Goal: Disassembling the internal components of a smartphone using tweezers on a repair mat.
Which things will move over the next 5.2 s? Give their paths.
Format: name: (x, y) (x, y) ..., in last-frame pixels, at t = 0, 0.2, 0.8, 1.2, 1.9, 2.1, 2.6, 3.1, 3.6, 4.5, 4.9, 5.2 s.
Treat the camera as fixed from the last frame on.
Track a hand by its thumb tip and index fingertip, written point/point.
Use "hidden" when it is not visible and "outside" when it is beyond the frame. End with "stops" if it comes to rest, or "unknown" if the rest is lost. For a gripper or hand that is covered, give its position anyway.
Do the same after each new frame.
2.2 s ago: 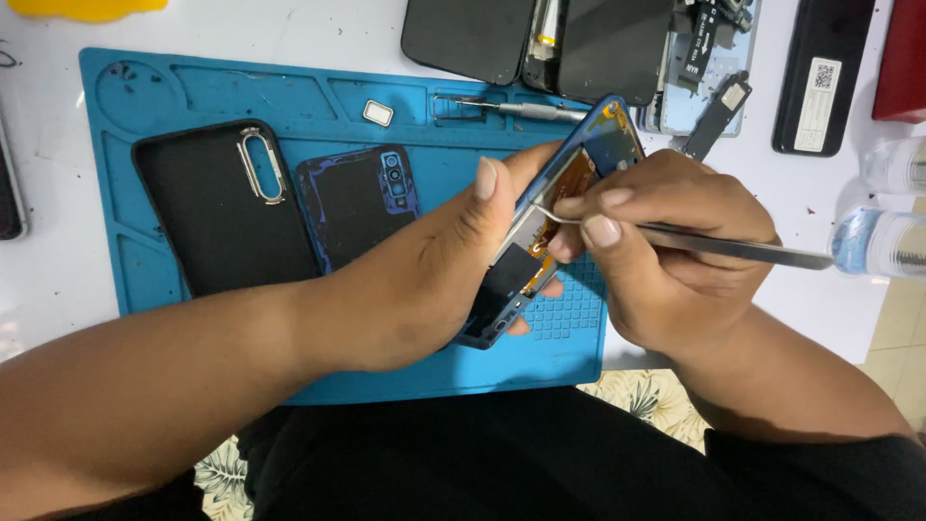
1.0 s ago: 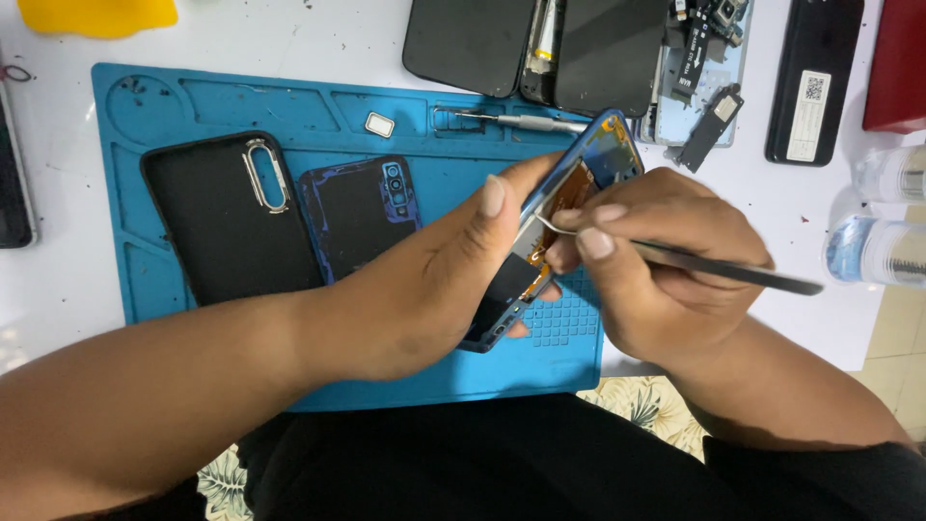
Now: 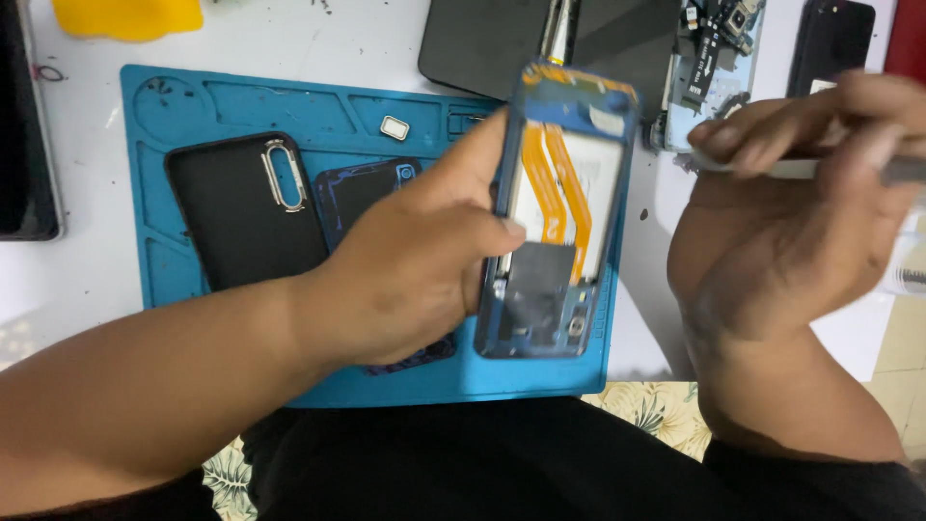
opened blue smartphone: (557, 213) (529, 169) (611, 188) (558, 250) (554, 209) (556, 213) (551, 236) (522, 265) (551, 244) (571, 274) (566, 276) (562, 276)
curved metal tweezers: (817, 168) (702, 141) (799, 104) (685, 110) (700, 163) (702, 142) (699, 163) (651, 195) (662, 191) (698, 246) (698, 221) (686, 225)
left hand: (529, 227)/(570, 103) (496, 210)/(530, 61) (421, 81)/(542, 163) (557, 237)/(561, 241) (546, 199)/(567, 186) (549, 212)/(572, 185) (555, 240)/(583, 180) (544, 195)/(583, 180) (534, 194)/(558, 181) (545, 226)/(585, 212) (542, 222)/(582, 205) (539, 224)/(577, 211)
right hand: (886, 137)/(849, 92) (687, 132)/(636, 155) (733, 123)/(720, 129) (667, 141)/(611, 134) (648, 167)/(658, 99) (665, 142)/(647, 110) (653, 163)/(643, 130) (596, 209)/(588, 147) (596, 240)/(601, 222) (652, 262)/(652, 232) (633, 219)/(680, 209) (617, 222)/(659, 215)

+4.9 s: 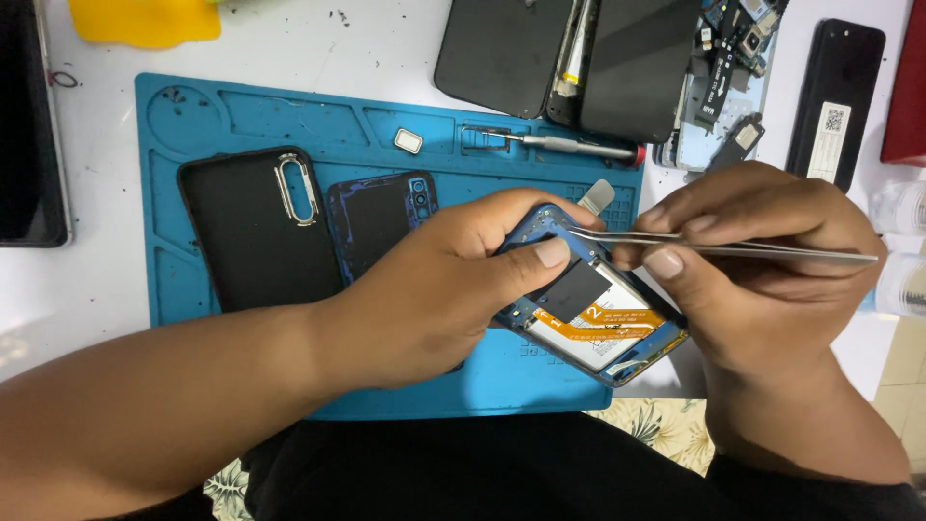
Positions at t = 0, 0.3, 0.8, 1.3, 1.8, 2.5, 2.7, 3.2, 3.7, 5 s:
opened blue smartphone: (584, 298) (580, 297) (584, 305) (579, 305) (588, 314) (587, 308) (584, 306) (582, 309) (584, 317) (559, 347)
curved metal tweezers: (721, 247) (708, 251) (717, 256) (693, 252) (691, 241) (721, 250) (717, 257) (707, 246) (709, 248) (633, 284)
left hand: (563, 244)/(600, 226) (558, 245)/(594, 231) (563, 250)/(602, 234) (559, 250)/(590, 243) (571, 259)/(595, 248) (564, 253)/(598, 234) (562, 254)/(594, 234) (563, 255)/(594, 244) (568, 266)/(600, 258) (559, 273)/(536, 299)
right hand: (654, 242)/(702, 235) (637, 245)/(680, 239) (646, 251)/(678, 245) (625, 250)/(649, 236) (633, 249)/(673, 235) (651, 247)/(688, 235) (638, 247)/(675, 241) (627, 240)/(667, 234) (639, 244)/(677, 237) (581, 257)/(571, 251)

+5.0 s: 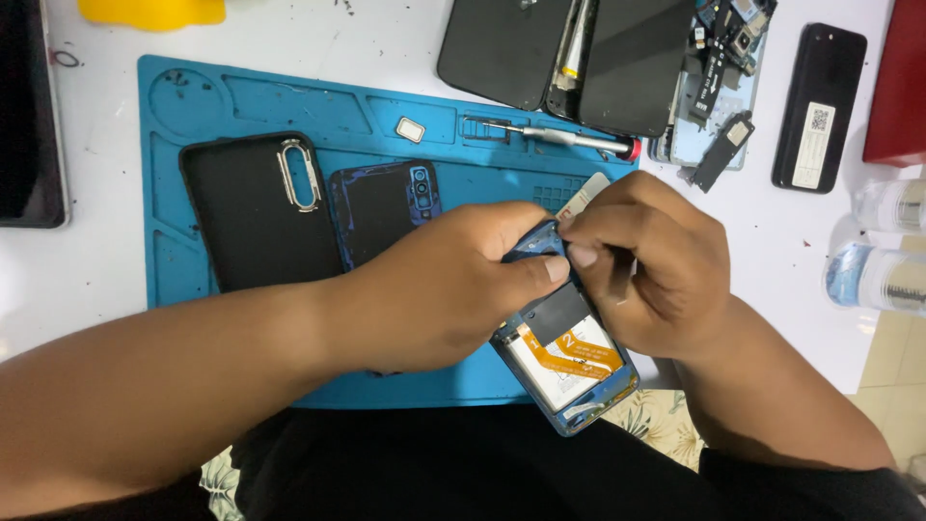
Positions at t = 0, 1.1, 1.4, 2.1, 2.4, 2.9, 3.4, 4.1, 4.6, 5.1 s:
opened blue smartphone: (561, 330) (552, 308) (550, 311) (552, 320) (556, 322) (534, 331) (530, 343) (548, 301) (549, 303) (552, 313)
curved metal tweezers: (634, 268) (622, 287) (621, 287) (620, 293) (632, 289) (634, 211) (644, 229) (715, 205) (719, 214) (703, 236)
left hand: (562, 258)/(538, 284) (567, 251)/(523, 273) (562, 251)/(518, 273) (565, 259)/(533, 279) (559, 255)/(543, 273) (567, 266)/(537, 261) (561, 282)/(545, 283) (565, 230)/(590, 206) (560, 230)/(586, 212) (562, 243)/(586, 232)
right hand: (584, 242)/(573, 237) (582, 242)/(572, 233) (575, 243)/(569, 230) (591, 243)/(565, 241) (578, 255)/(583, 225) (588, 231)/(582, 218) (572, 235)/(582, 238) (658, 208)/(699, 195) (657, 211)/(688, 197) (632, 230)/(669, 222)

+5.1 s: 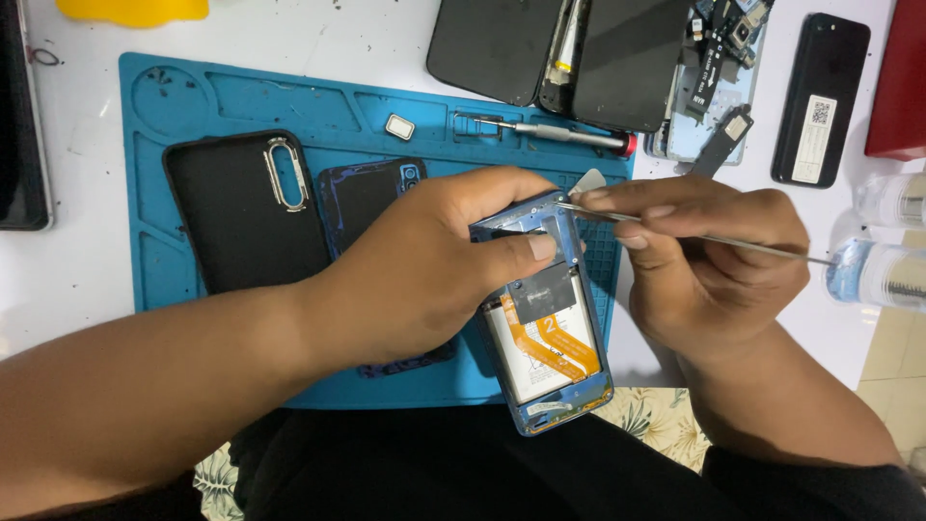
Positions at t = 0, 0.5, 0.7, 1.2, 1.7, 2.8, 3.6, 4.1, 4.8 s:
opened blue smartphone: (541, 313) (545, 320) (547, 310) (539, 308) (547, 326) (539, 317) (549, 332) (542, 334) (571, 306)
curved metal tweezers: (694, 234) (676, 230) (713, 215) (702, 232) (679, 230) (714, 246) (740, 231) (703, 252) (668, 279)
left hand: (551, 242)/(576, 230) (557, 248)/(580, 230) (557, 240)/(582, 223) (553, 245)/(582, 233) (559, 252)/(578, 222) (560, 250)/(587, 240) (566, 262)/(602, 233) (560, 263)/(576, 217) (557, 254)/(560, 239)
right hand: (622, 228)/(660, 220) (601, 239)/(633, 229) (643, 225)/(686, 207) (622, 220)/(649, 215) (601, 242)/(632, 228) (623, 238)/(653, 232) (670, 246)/(682, 225) (611, 253)/(629, 240) (586, 251)/(601, 245)

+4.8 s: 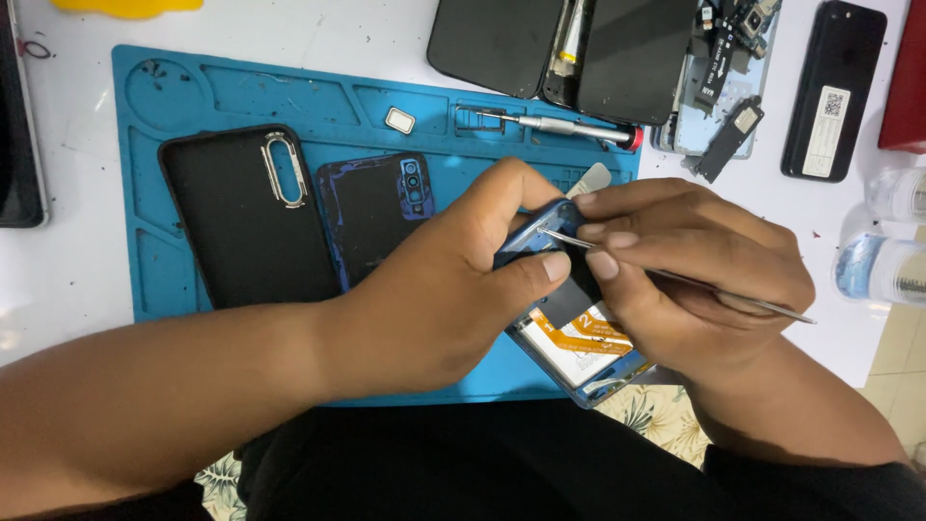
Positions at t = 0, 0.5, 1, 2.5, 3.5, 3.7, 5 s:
curved metal tweezers: (676, 278) (684, 273) (679, 273) (679, 280) (670, 280) (681, 283) (667, 295)
left hand: (560, 253)/(564, 236) (561, 252)/(558, 239) (554, 252)/(543, 241) (558, 253)/(561, 236) (556, 246)/(552, 236) (557, 247)/(556, 236) (555, 247)/(564, 235)
right hand: (591, 249)/(607, 243) (603, 241)/(610, 238) (592, 242)/(599, 236) (601, 240)/(604, 242) (593, 232)/(594, 233) (612, 225)/(606, 239) (594, 238)/(591, 251)

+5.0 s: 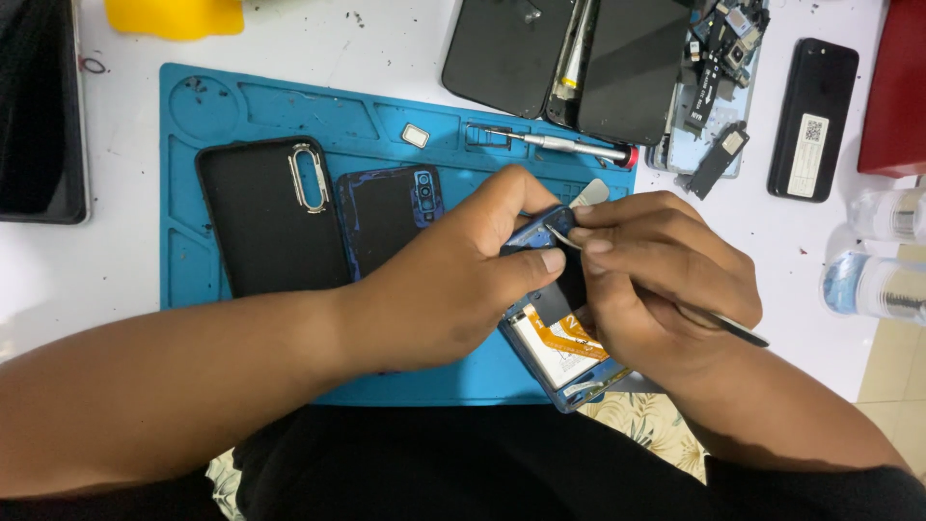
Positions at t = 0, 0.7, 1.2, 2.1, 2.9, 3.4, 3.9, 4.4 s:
opened blue smartphone: (561, 310) (557, 300) (549, 314) (556, 261) (541, 277) (536, 282) stops
curved metal tweezers: (658, 292) (734, 184) (669, 211) (716, 221) (692, 254) (688, 267) stops
left hand: (557, 249)/(564, 239) (566, 212)/(570, 192) (542, 178)/(561, 178) (523, 171)/(570, 149) (510, 194)/(557, 177) (539, 199)/(556, 188) (527, 193)/(557, 179) (513, 203)/(564, 188)
right hand: (592, 241)/(589, 252) (721, 170)/(694, 175) (580, 265)/(648, 251) (603, 245)/(682, 251) (595, 268)/(668, 274) (588, 280)/(662, 287) stops

